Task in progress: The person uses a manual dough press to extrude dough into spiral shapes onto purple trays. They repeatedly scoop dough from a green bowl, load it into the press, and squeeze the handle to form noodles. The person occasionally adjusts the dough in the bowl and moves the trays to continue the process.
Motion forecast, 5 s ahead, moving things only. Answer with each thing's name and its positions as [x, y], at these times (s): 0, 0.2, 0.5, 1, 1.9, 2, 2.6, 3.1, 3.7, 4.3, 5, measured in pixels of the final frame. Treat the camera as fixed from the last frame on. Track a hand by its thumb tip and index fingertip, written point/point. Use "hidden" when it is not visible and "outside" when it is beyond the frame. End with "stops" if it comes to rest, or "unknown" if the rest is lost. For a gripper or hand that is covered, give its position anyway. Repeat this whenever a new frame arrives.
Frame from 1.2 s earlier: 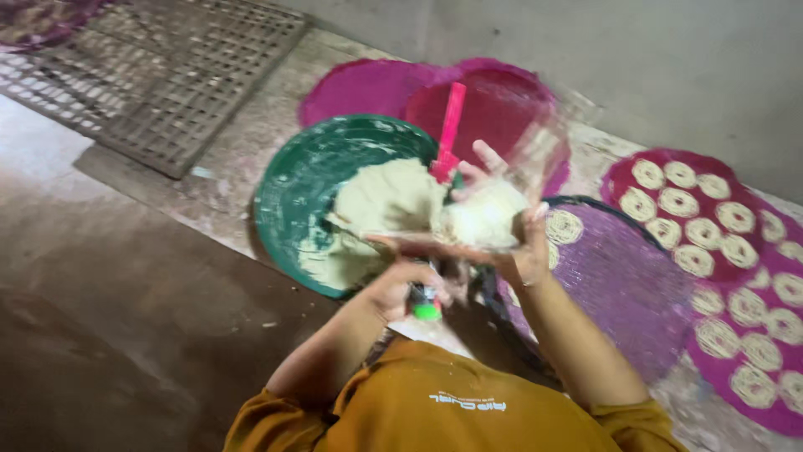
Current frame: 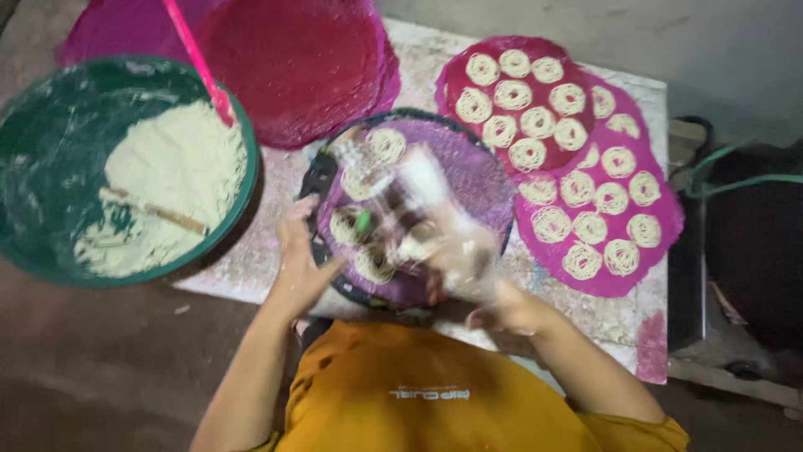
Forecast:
wooden dough press with green nozzle: [420, 223] [512, 196] [477, 200] [420, 246] [390, 220] [385, 230] [410, 211] [435, 188] [466, 197] [411, 215] [401, 165]
round black tray with purple mat: [414, 210] [397, 208] [402, 200] [396, 196] stops
left hand: [343, 253]/[319, 212] [329, 258]/[298, 230] [302, 191]/[299, 163] [313, 199]/[328, 167] [286, 168]/[299, 167] [285, 180]/[296, 178] [355, 205]/[373, 199] [350, 244]/[359, 230] [353, 238]/[354, 232] [288, 155]/[349, 132] [306, 113]/[324, 117]
right hand: [456, 302]/[437, 262] [512, 291]/[486, 233] [491, 273]/[484, 220] [486, 251]/[469, 268] [437, 230]/[446, 269] [437, 238]/[448, 282] [456, 221]/[451, 249] [481, 216]/[450, 223] [511, 236]/[459, 234] [467, 222]/[451, 237] [444, 170]/[463, 197]

